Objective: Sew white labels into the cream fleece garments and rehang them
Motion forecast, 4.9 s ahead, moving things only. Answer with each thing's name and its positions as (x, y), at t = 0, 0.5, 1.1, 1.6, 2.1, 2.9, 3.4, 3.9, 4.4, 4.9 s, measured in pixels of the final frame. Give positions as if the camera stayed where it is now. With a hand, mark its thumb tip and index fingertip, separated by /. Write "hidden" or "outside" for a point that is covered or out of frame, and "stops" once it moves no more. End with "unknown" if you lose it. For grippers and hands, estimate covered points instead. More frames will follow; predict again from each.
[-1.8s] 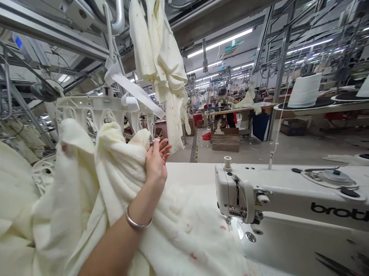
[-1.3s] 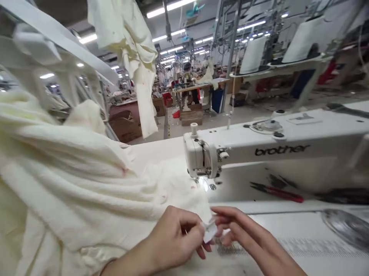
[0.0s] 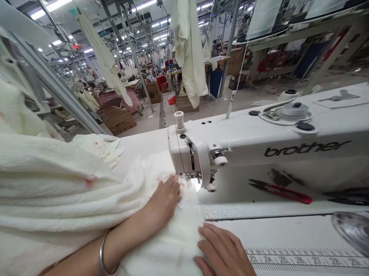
cream fleece garment with pink print: (98, 203) (103, 206) (106, 204) (106, 203) (107, 203) (103, 201) (106, 201) (105, 202) (106, 195) (108, 193)
small white label: hidden (193, 204) (194, 204) (194, 204) (193, 203) (194, 205) (194, 204) (194, 203) (187, 191) (188, 187)
left hand: (177, 194)/(182, 197) (189, 199)/(188, 204) (186, 200)/(187, 203) (186, 201)/(186, 203) (186, 201)/(187, 203) (184, 229)/(194, 213) (185, 233)/(195, 209) (185, 233)/(196, 211) (180, 216)/(188, 197) (178, 211)/(188, 193)
right hand: (204, 246)/(198, 247) (199, 230)/(200, 209) (201, 228)/(197, 209) (200, 229)/(197, 209) (201, 230)/(197, 208) (200, 229)/(198, 209) (200, 229)/(199, 209) (208, 219)/(202, 205) (210, 186)/(197, 185) (210, 206)/(191, 189)

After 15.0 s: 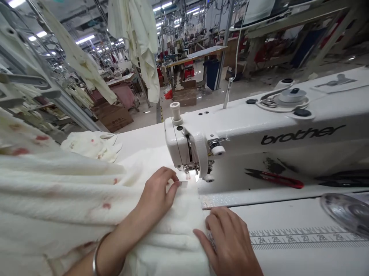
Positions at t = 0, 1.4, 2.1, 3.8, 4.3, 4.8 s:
cream fleece garment with pink print: (92, 203) (99, 209) (102, 205) (100, 193) (101, 192) (104, 189)
small white label: (183, 185) (192, 201) (194, 200) (186, 183) (186, 182) (185, 177)
left hand: (177, 182)/(178, 186) (180, 211)/(188, 200) (185, 232)/(195, 207) (179, 209)/(188, 190) (178, 207)/(188, 186) (179, 202)/(187, 184)
right hand: (202, 225)/(203, 224) (203, 226)/(199, 206) (203, 227)/(199, 206) unknown

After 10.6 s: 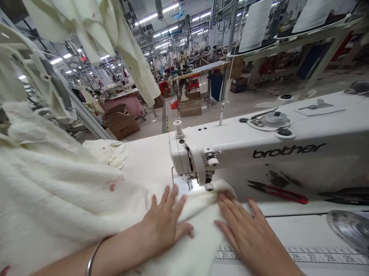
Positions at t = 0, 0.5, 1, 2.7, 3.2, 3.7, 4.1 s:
cream fleece garment with pink print: (86, 199) (89, 198) (86, 199) (81, 205) (81, 205) (81, 205) (96, 199)
small white label: hidden hidden hidden (183, 235) (175, 233) (184, 239) hidden
left hand: (190, 222)/(183, 194) (184, 194)/(184, 187) (182, 192)/(183, 190) (170, 230)/(178, 235) (174, 234)/(168, 236) (179, 225)/(176, 232) (179, 195)/(183, 199)
right hand: (220, 217)/(216, 199) (188, 257)/(183, 234) (192, 269)/(181, 251) unknown

